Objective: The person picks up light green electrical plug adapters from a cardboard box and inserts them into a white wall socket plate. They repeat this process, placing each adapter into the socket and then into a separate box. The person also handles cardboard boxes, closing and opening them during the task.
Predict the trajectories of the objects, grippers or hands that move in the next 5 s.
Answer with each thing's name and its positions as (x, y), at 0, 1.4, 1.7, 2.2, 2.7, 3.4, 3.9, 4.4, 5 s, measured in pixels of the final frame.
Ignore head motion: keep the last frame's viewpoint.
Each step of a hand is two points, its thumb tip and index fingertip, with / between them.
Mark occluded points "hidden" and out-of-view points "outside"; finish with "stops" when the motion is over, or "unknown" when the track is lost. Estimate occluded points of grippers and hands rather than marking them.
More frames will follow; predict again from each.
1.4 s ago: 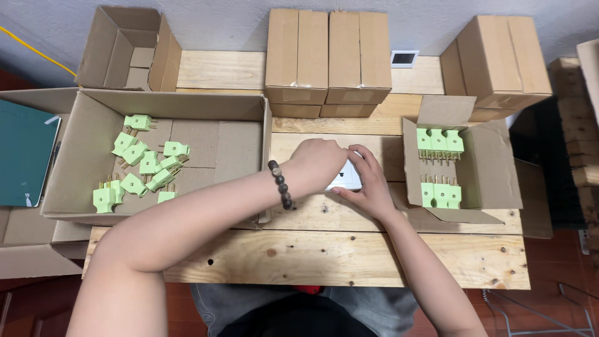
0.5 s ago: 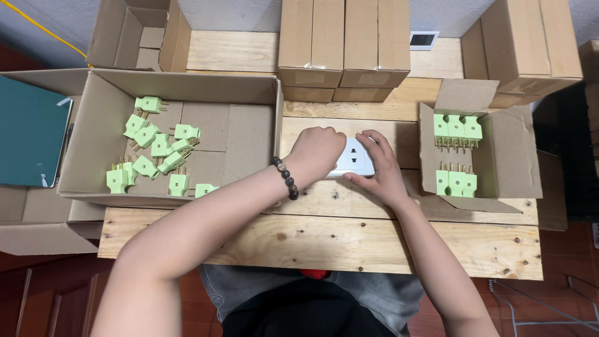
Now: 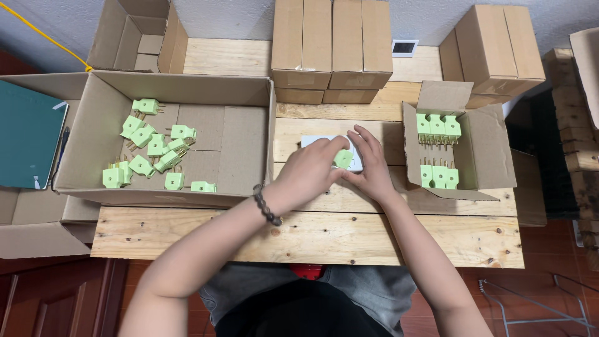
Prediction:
light green plug adapter: (343, 159) hidden (341, 145) (325, 150) (335, 148) (354, 143) (357, 174) (464, 151) (457, 176)
white wall socket plate: (330, 153) (333, 156) (335, 158) (334, 156) (335, 156) (346, 156) (333, 153) stops
left hand: (342, 173)/(344, 148) (354, 156)/(354, 142) (335, 149)/(346, 141) (317, 149)/(327, 140) (319, 146)/(331, 138) (347, 144)/(360, 126) (356, 184)/(359, 165) (361, 187)/(361, 164) (360, 186)/(364, 167)
right hand: (334, 173)/(349, 133) (336, 174)/(350, 138) (334, 172)/(349, 135) (334, 171)/(349, 135) (334, 172)/(349, 135) (336, 171)/(352, 134) (354, 173)/(362, 158) (464, 156)/(474, 131) (462, 170)/(457, 166)

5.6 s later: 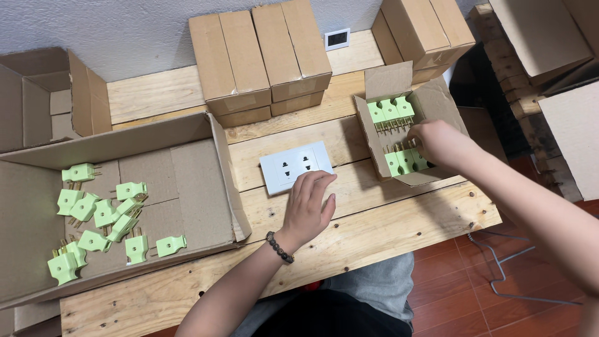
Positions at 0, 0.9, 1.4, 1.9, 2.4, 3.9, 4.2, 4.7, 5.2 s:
white wall socket plate: (296, 167) (288, 160) (279, 156) stops
small cardboard box of adapters: (406, 131) (406, 131) (408, 133) (410, 165) (391, 202) (343, 227) (342, 220) stops
left hand: (331, 195)/(335, 177) (299, 180)/(304, 141) (382, 155)/(369, 121) (381, 201)/(391, 193) (404, 283)/(403, 246) (335, 304)/(319, 247) (324, 263)/(310, 227) (318, 247)/(300, 190) (321, 252)/(325, 216)
right hand: (419, 150)/(412, 140) (383, 196)/(404, 168) (402, 196)/(413, 179) (426, 233)/(429, 222) (462, 244)/(448, 230) (370, 287)/(372, 239) (378, 249)/(376, 229) (369, 235)/(404, 170) (372, 237)/(367, 206)

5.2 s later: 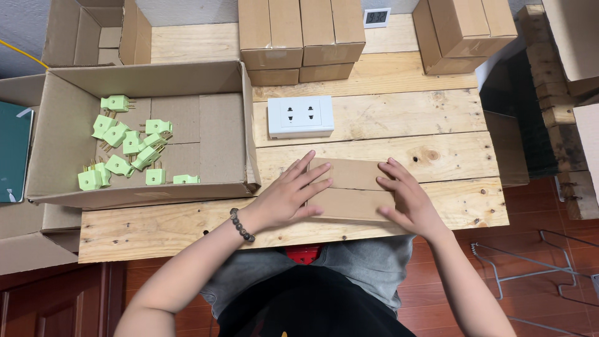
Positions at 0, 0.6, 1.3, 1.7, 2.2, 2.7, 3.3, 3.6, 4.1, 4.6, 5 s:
small cardboard box of adapters: (349, 189) (351, 195) (362, 207) (324, 192) (277, 186) outside (198, 23) (206, 41) (207, 39) (212, 37) (212, 37)
small empty cardboard box: (98, 31) (98, 31) (98, 31) (98, 31) (98, 31) (98, 31) (98, 31) (98, 31) (98, 31) (98, 31) (83, 26)
large open cardboard box: (147, 133) (147, 133) (147, 133) (147, 133) (147, 133) (143, 138) (152, 154) (152, 152) (151, 148) (147, 142) (143, 141)
left hand: (323, 212)/(333, 181) (315, 230)/(336, 200) (335, 245)/(358, 236) (369, 224)/(396, 214) (302, 179)/(315, 172) outside (206, 9)/(181, 6) (203, 18)/(180, 21) (214, 38)/(187, 52) (188, 29)/(175, 32) (99, 43)/(91, 31)
right hand: (375, 209)/(376, 179) (369, 227)/(364, 187) (384, 238)/(389, 197) (352, 225)/(368, 186) (345, 238)/(380, 180) (223, 195)/(241, 172) (228, 216)/(239, 192) (231, 218)/(241, 195) (230, 215)/(241, 190) (226, 207)/(236, 180) (229, 197)/(237, 169)

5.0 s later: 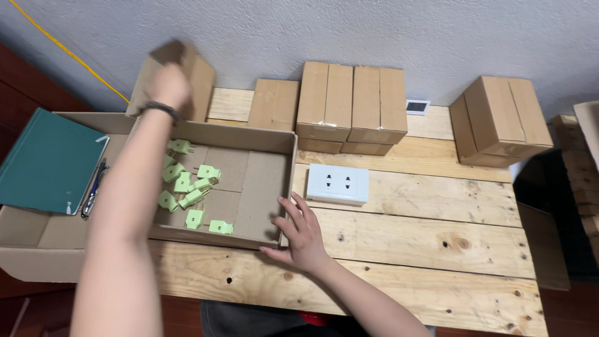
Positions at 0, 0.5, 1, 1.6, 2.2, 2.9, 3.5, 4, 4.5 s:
white wall socket plate: (338, 184) (338, 184) (338, 184) (338, 184) (338, 184) (338, 184) (338, 184) (332, 181) (336, 169)
small empty cardboard box: (175, 82) (242, 82) (433, 247) (424, 245) (438, 241) (447, 228) (460, 224) stops
large open cardboard box: (198, 183) (201, 181) (201, 181) (201, 181) (201, 181) (201, 181) (201, 181) (211, 185) (208, 177)
left hand: (182, 96)/(179, 86) (256, 195)/(279, 159) (393, 265)/(409, 260) (394, 287)/(407, 218) (404, 241)/(423, 223) (405, 234)/(431, 210) (282, 248)/(276, 225) (294, 251)/(289, 233) (288, 239)/(284, 221)
right hand: (260, 247)/(273, 221) (303, 292)/(305, 275) (492, 298)/(487, 293) (438, 315)/(461, 241) (418, 302)/(467, 264) (437, 281)/(477, 246) (368, 301)/(369, 284) (328, 203)/(341, 167) (333, 188)/(344, 155)

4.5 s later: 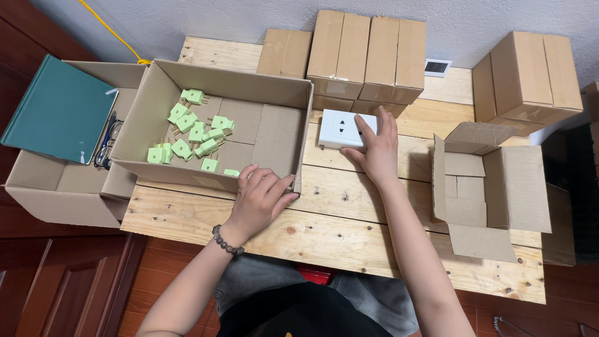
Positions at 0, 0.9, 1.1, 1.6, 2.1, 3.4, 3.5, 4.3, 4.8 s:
light green plug adapter: (223, 124) hidden hidden (334, 236) (333, 239) (365, 177) (366, 176) (361, 181) (365, 174)
large open cardboard box: (217, 129) (215, 129) (215, 129) (211, 133) (199, 129) (201, 121) stops
left hand: (296, 196)/(293, 177) (237, 128)/(229, 118) (243, 116)/(243, 102) (340, 260)/(336, 229) (334, 263)/(338, 225) (355, 176)/(361, 162) (355, 176)/(362, 160) (359, 176)/(361, 167) (360, 178)/(363, 156)
right hand: (343, 150)/(358, 117) (357, 139)/(377, 118) (355, 141)/(374, 117) (282, 207)/(293, 171) (263, 205)/(273, 166) (381, 193)/(383, 176) (378, 192)/(383, 176) (372, 180)/(371, 166) (377, 175)/(384, 164)

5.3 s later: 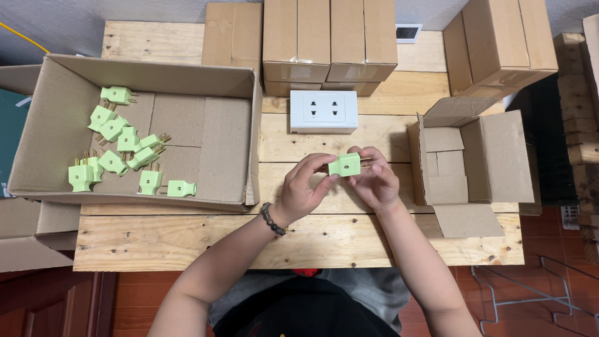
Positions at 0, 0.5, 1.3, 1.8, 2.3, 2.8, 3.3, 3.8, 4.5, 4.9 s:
light green plug adapter: (345, 166) (346, 166) (345, 167) (341, 171) (335, 178) (339, 177) (341, 166) stops
left hand: (334, 174)/(332, 156) (332, 168)/(337, 146) (334, 172)/(336, 150) (339, 183)/(332, 156) (345, 187)/(335, 162) (345, 183)/(338, 160) (334, 174)/(332, 149) (341, 180)/(332, 156) (334, 172)/(338, 153) (342, 180)/(333, 155)
right hand: (373, 167)/(361, 153) (361, 185)/(364, 166) (358, 178)/(361, 161) (356, 180)/(357, 164) (343, 171)/(330, 163) (357, 173)/(343, 155) (359, 169)/(348, 156) (364, 163)/(351, 169) (356, 173)/(355, 166) (361, 158)/(353, 163)

